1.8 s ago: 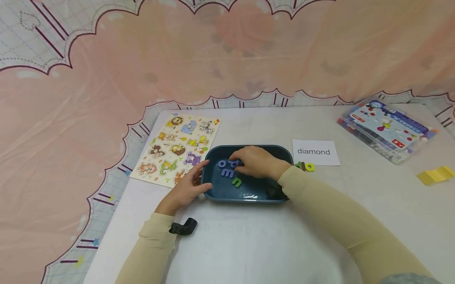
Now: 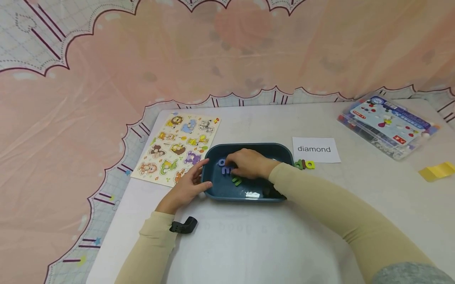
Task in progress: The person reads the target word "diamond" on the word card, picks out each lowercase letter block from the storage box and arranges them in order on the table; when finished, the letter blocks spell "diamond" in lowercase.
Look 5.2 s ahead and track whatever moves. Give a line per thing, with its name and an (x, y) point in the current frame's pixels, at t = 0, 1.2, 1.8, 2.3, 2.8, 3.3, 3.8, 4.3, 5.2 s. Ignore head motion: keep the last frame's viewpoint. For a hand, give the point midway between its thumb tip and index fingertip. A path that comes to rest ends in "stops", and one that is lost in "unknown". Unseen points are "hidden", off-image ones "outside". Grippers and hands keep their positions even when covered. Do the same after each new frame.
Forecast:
purple letter m block: (226, 170) (264, 150) (304, 149) (322, 156) (323, 163) (320, 165) stops
right hand: (223, 169) (265, 150) (304, 150) (320, 157) (321, 162) (318, 165) (317, 164) (316, 164) (319, 148)

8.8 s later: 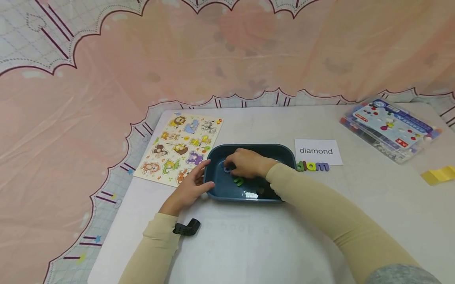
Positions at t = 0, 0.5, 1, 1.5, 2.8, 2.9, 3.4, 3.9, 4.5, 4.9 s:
purple letter o block: (227, 168) (228, 171) (228, 173) (229, 173) (269, 157) (278, 156) (312, 158) (328, 162) (334, 166) (333, 166)
right hand: (223, 170) (223, 171) (222, 172) (222, 173) (264, 156) (272, 155) (306, 157) (322, 162) (327, 165) (326, 165)

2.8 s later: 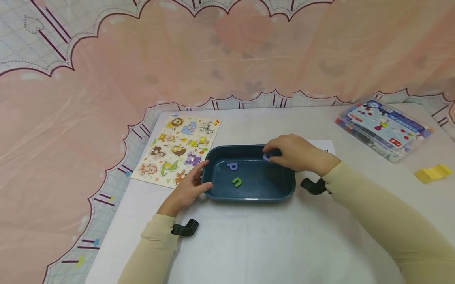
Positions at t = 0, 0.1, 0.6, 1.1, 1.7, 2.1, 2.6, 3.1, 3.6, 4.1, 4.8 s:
purple letter o block: (267, 157) (275, 156) (309, 157) (324, 161) (330, 165) stops
right hand: (261, 156) (269, 155) (302, 157) (318, 162) (324, 165) (322, 165) (324, 164) (328, 158) (314, 148) (277, 157) (250, 173)

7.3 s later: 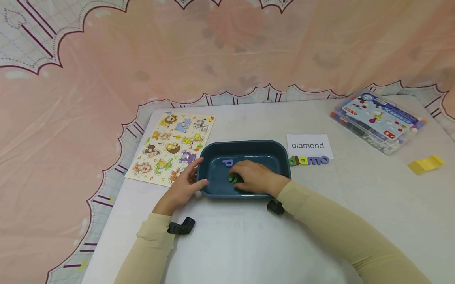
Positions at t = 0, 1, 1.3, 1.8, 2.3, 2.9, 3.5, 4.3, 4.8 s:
green letter n block: (233, 178) (234, 180) (234, 180) (249, 169) (288, 156) (327, 153) (334, 158) stops
right hand: (227, 181) (229, 181) (229, 179) (244, 169) (284, 156) (322, 154) (329, 157) (329, 158) (329, 151)

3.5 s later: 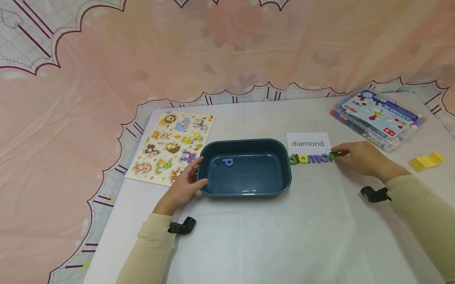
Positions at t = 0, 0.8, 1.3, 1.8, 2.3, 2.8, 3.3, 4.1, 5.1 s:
purple letter d block: (228, 162) (228, 162) (228, 162) (228, 162) (228, 162) (228, 162) (228, 162) (228, 161) (238, 168)
right hand: (329, 155) (329, 156) (329, 150) (301, 145) (259, 149) (242, 160) (230, 170) (224, 171) (232, 169)

